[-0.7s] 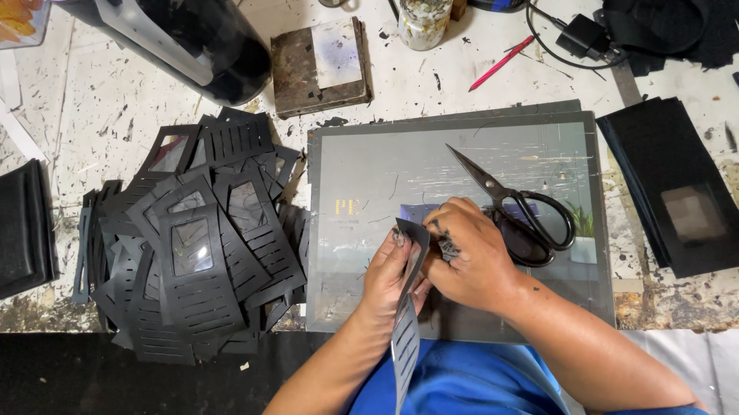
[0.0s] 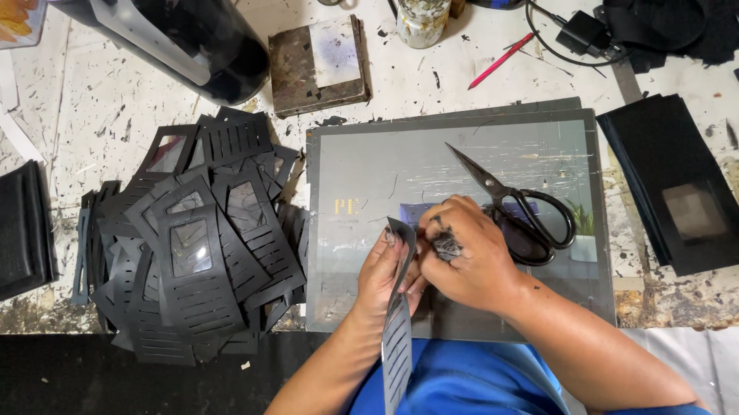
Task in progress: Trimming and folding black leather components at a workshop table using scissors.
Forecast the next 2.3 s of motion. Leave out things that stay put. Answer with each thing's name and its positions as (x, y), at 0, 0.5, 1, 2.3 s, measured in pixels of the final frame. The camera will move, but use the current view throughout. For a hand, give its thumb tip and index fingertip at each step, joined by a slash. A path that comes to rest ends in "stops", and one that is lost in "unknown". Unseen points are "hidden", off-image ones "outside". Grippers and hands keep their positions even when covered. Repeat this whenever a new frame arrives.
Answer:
black slotted leather wallet panel: (397, 309) (395, 309) (393, 313) (366, 313)
left hand: (400, 239)/(403, 237) (399, 239)/(400, 241) (394, 244)/(397, 248) (367, 234)/(374, 226)
right hand: (425, 240)/(428, 240) (425, 241)/(429, 243) (412, 235)/(405, 226) (423, 232)/(418, 206)

